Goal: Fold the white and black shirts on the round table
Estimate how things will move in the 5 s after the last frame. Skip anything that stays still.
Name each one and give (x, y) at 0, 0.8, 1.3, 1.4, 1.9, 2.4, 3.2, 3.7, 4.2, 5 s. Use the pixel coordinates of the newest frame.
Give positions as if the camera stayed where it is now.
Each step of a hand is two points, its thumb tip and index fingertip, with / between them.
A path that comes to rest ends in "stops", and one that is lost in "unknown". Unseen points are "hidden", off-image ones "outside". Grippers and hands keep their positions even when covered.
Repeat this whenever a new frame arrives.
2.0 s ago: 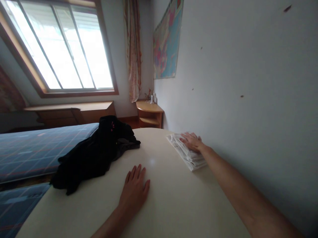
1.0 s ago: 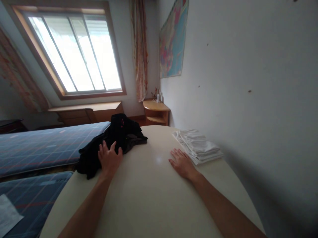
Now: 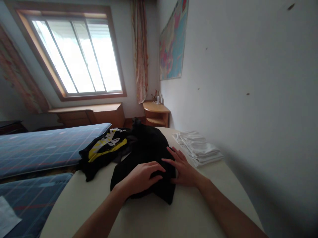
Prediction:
black T-shirt with pink lettering: (147, 155) (151, 178) (160, 196) (160, 196) (162, 183) (164, 185) (162, 171) (163, 178) (158, 160) (156, 157)
left hand: (160, 175)/(165, 171) (147, 160)/(145, 152) (147, 199)/(154, 195) (148, 184)/(152, 179) (153, 173)/(151, 157) (137, 149)/(136, 139) (129, 148)/(128, 142) (140, 176)/(139, 165) (127, 146)/(127, 141) (135, 156)/(136, 151)
right hand: (170, 178)/(164, 158) (177, 152)/(175, 150) (174, 164)/(168, 164) (178, 161)/(171, 162) (172, 171)/(168, 154) (179, 160)/(175, 148) (182, 150)/(185, 139) (177, 166)/(180, 148) (184, 149)/(185, 139) (183, 154)/(183, 144)

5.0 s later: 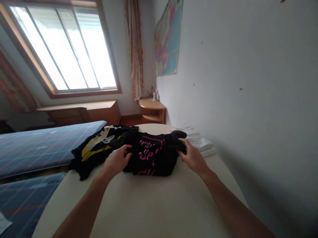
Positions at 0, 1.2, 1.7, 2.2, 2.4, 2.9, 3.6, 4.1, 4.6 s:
left hand: (130, 154)/(131, 148) (128, 146)/(117, 132) (124, 146)/(124, 139) unknown
right hand: (178, 150)/(178, 140) (183, 148)/(185, 136) (177, 152)/(173, 148) (183, 143)/(186, 142) (179, 147)/(180, 138) (193, 138)/(194, 133) (190, 143)/(189, 138) (183, 154)/(187, 154) (198, 138)/(195, 135)

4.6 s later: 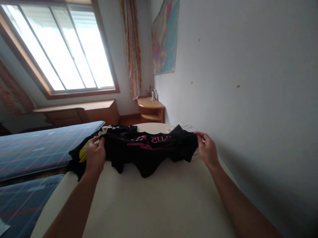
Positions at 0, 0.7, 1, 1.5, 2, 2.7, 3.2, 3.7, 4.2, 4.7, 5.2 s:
black T-shirt with pink lettering: (149, 149) (154, 149) (152, 152) (153, 162) (154, 161) (154, 182) (154, 182) (153, 193) (152, 192) (154, 194) (151, 188)
left hand: (105, 138)/(102, 135) (119, 145)/(117, 144) (107, 145)/(103, 144) (112, 178)/(106, 168) (122, 192)/(123, 184) outside (117, 193)/(118, 194) (109, 227)/(108, 231) (114, 180)/(121, 173) (118, 159)/(119, 157) (118, 151)/(119, 150)
right hand: (197, 136)/(194, 133) (196, 140)/(196, 129) (203, 137)/(202, 131) (195, 179)/(191, 175) (194, 174)/(191, 175) outside (201, 188)/(195, 184) (215, 220)/(217, 222) (190, 165)/(185, 163) (182, 152)/(186, 155) (185, 134)/(186, 135)

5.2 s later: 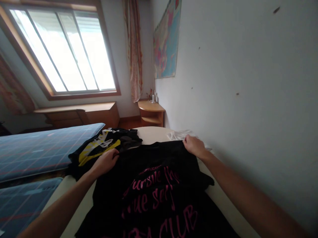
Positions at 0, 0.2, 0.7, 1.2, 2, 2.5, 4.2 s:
black T-shirt with pink lettering: (150, 195) (148, 190) (146, 185) (146, 190) (147, 197) (147, 190) (146, 204)
left hand: (118, 155)/(119, 155) (111, 140)/(111, 139) (113, 142)/(112, 136) unknown
right hand: (185, 140)/(186, 141) (183, 129)/(184, 129) (170, 138)/(168, 136) (184, 159)/(184, 159) (199, 160)/(198, 161) (203, 160)/(203, 158) outside

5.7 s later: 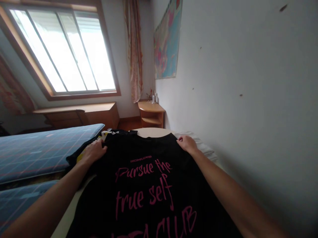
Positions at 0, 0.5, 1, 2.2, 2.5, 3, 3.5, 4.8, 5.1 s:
black T-shirt with pink lettering: (145, 192) (145, 189) (145, 187) (146, 189) (147, 188) (144, 184) stops
left hand: (105, 145)/(103, 142) (107, 135)/(101, 137) unknown
right hand: (178, 141)/(179, 141) (175, 142)/(176, 143) (175, 135)/(177, 135) (164, 138)/(166, 140) (161, 146)/(162, 145) (150, 141)/(153, 137) (151, 134)/(154, 134) (143, 138)/(147, 136) (152, 138)/(154, 137)

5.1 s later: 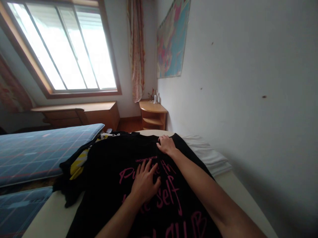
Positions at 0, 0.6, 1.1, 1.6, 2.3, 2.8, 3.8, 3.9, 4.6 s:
black T-shirt with pink lettering: (148, 197) (151, 204) (151, 203) (151, 202) (150, 201) (149, 199) (149, 198) (149, 199) (148, 203)
right hand: (157, 143)/(158, 142) (173, 164)/(173, 164) (168, 168)/(169, 160) (174, 167)/(173, 166) (182, 145)/(184, 145) (183, 141)/(183, 140) (176, 144)/(175, 139) (180, 151)/(179, 144) (202, 166)/(196, 160)

